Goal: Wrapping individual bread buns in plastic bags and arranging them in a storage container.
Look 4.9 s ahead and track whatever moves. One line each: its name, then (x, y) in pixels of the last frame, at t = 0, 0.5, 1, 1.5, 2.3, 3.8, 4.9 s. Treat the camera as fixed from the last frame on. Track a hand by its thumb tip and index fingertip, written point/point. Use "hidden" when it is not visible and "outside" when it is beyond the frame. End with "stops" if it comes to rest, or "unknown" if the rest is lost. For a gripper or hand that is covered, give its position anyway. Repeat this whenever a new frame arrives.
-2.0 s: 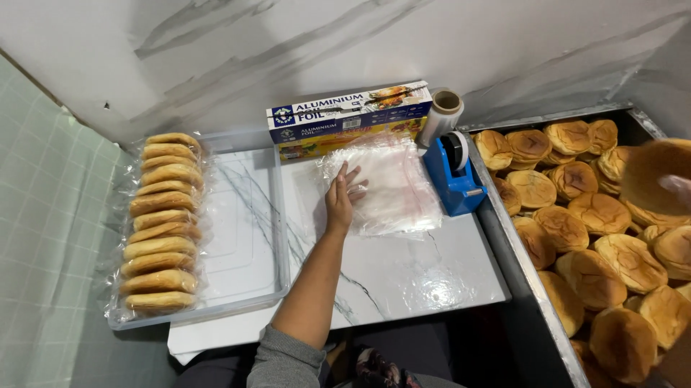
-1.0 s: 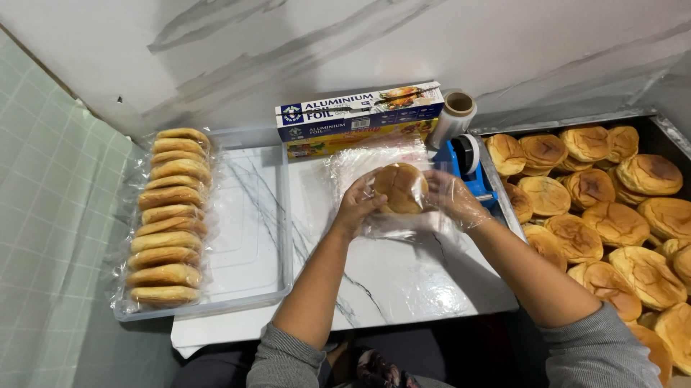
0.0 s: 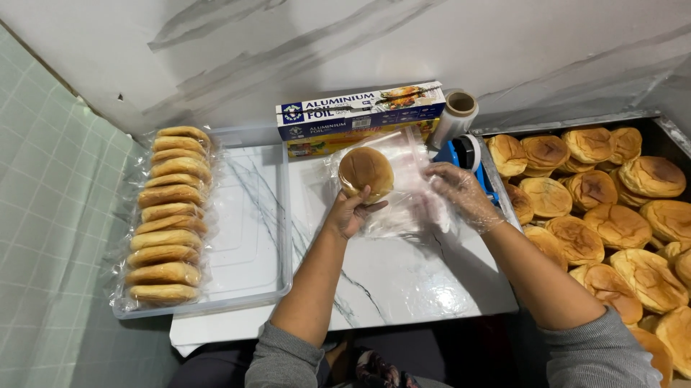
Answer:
round golden bun: (365, 174) (364, 174) (408, 200) (398, 198) (382, 189) (390, 197) (365, 178)
clear plastic bag: (387, 176) (381, 170) (408, 193) (400, 192) (385, 190) (388, 194) (366, 184)
left hand: (371, 188)/(368, 174) (360, 178)/(362, 168) (367, 184)/(373, 168) (373, 179)/(379, 179) (366, 178)/(366, 183) (374, 185)/(380, 187) (375, 184)/(365, 175)
right hand: (431, 183)/(424, 175) (417, 185)/(413, 169) (436, 169)/(429, 165) (430, 180)/(432, 174) (421, 185)/(419, 185) (390, 205)/(387, 186) (394, 212)/(392, 208)

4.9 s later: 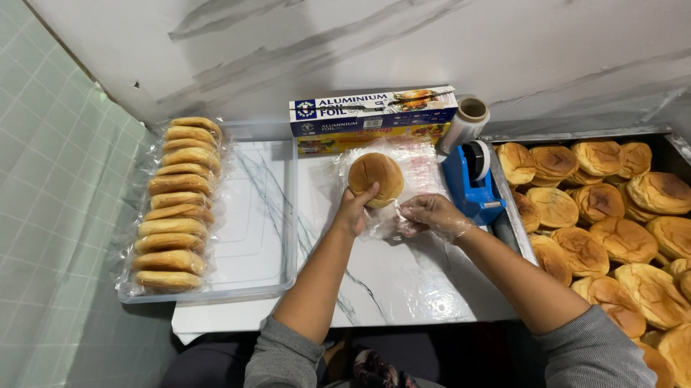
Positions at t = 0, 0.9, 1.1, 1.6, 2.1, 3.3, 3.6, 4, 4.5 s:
round golden bun: (375, 179) (372, 173) (352, 169) (247, 133) (267, 146) (255, 136) (265, 134) (269, 133) (268, 129)
clear plastic bag: (376, 184) (372, 168) (354, 164) (252, 133) (269, 146) (258, 137) (267, 135) (270, 134) (268, 129)
left hand: (384, 185)/(374, 175) (373, 175)/(358, 161) (347, 176)/(333, 156) (245, 145)/(246, 124) (261, 159)/(266, 139) (245, 143)/(242, 126) (257, 140)/(256, 127) (266, 136)/(256, 116) (273, 164)/(277, 149)
right hand: (402, 214)/(400, 210) (416, 217)/(414, 196) (409, 210)/(409, 197) stops

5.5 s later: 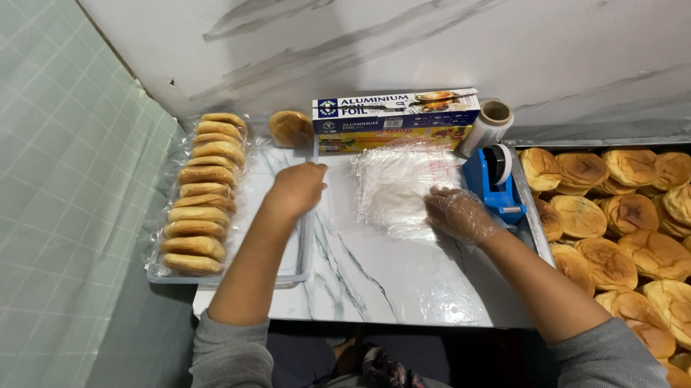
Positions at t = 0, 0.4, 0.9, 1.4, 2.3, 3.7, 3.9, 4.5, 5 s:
clear plastic bag: hidden hidden (415, 195) (421, 196) (421, 188) (427, 195) stops
left hand: (324, 187)/(323, 175) (410, 216)/(414, 206) (416, 212)/(415, 193) (413, 210)/(417, 193) (392, 178)/(401, 174) (408, 193)/(405, 173) (414, 197)/(411, 184) (407, 194)/(392, 196) (411, 197)/(405, 190)
right hand: (433, 217)/(425, 198) (431, 210)/(426, 201) (439, 204)/(431, 203) (450, 195)/(446, 193) (464, 196)/(446, 179) (447, 186)/(458, 175) (446, 191)/(453, 187) stops

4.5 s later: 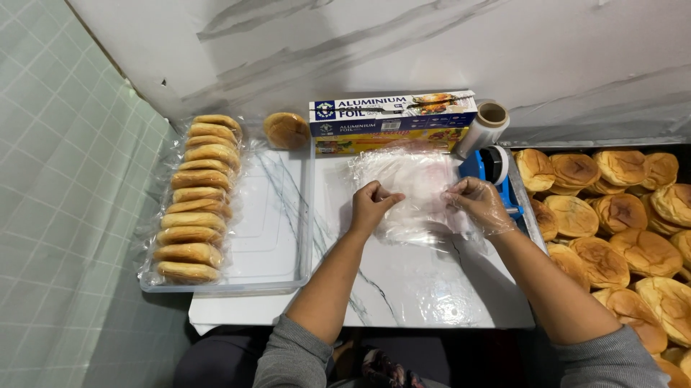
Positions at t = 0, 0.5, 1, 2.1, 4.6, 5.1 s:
clear plastic bag: (421, 199) (421, 198) (421, 198) (435, 224) (406, 183) (406, 182)
left hand: (403, 197)/(388, 199) (407, 200)/(401, 193) (405, 201)/(395, 188) (417, 231)/(421, 197) (369, 173)/(385, 169) (368, 173)/(387, 170)
right hand: (443, 198)/(448, 193) (445, 198)/(448, 193) (447, 193)/(452, 189) (438, 206)/(411, 190) unknown

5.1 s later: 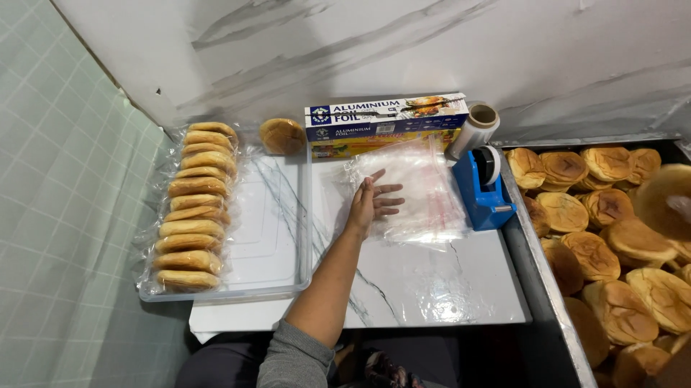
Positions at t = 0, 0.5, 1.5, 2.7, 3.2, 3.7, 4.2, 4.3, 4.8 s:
creased golden bun: (666, 205) (478, 161) (448, 201) (403, 202) (387, 187) (411, 197) (417, 218) (417, 218) (413, 209)
clear plastic bag: (402, 183) (404, 186) (415, 199) (415, 202) (408, 187) (419, 192) (418, 207) stops
left hand: (365, 175)/(383, 172) (367, 175)/(387, 174) (402, 196)/(403, 183) (408, 210)/(404, 192) (393, 193)/(385, 181) (395, 193)/(394, 180) (400, 194)/(403, 185) (399, 191)/(403, 187) (394, 188)/(399, 188)
right hand: (628, 161)/(633, 150) (490, 168)/(501, 154) (455, 198)/(463, 174) (441, 201)/(433, 196) (453, 190)/(458, 185) (453, 183)/(438, 179) (446, 188)/(438, 194) (446, 189)/(439, 194) (452, 193)/(451, 187)

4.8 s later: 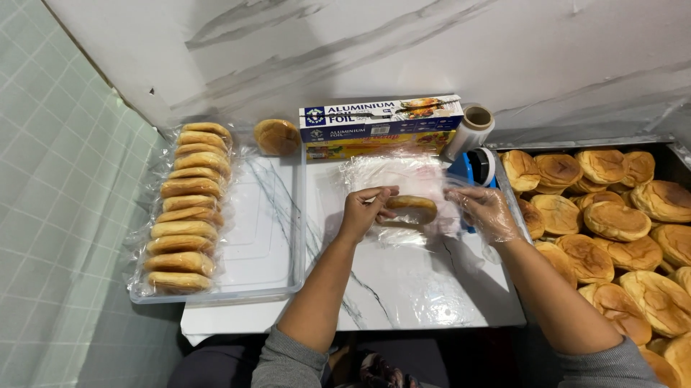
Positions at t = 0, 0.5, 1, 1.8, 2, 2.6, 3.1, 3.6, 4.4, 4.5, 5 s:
creased golden bun: (408, 210) (399, 198) (399, 200) (408, 199) (418, 196) (410, 208) (395, 189) (282, 129) (281, 155) (282, 149) (277, 140)
clear plastic bag: (412, 205) (405, 201) (405, 201) (408, 200) (416, 198) (410, 210) (395, 193) (288, 126) (282, 156) (283, 151) (277, 142)
left hand: (389, 189)/(395, 190) (391, 195)/(388, 194) (375, 199)/(374, 208) (408, 211)/(402, 219) (417, 216)/(409, 195) (415, 218)/(406, 198) (396, 192)/(390, 186) (285, 139)/(278, 133) (272, 162)/(278, 145) (276, 159)/(283, 144) (292, 152)/(254, 126)
right hand: (447, 195)/(447, 188) (442, 197)/(437, 195) (442, 207)/(448, 193) (410, 213)/(406, 201) (421, 202)/(422, 198) (423, 198)/(423, 192) (429, 219)/(424, 208) (409, 209)/(412, 205) (425, 231)/(414, 214) stops

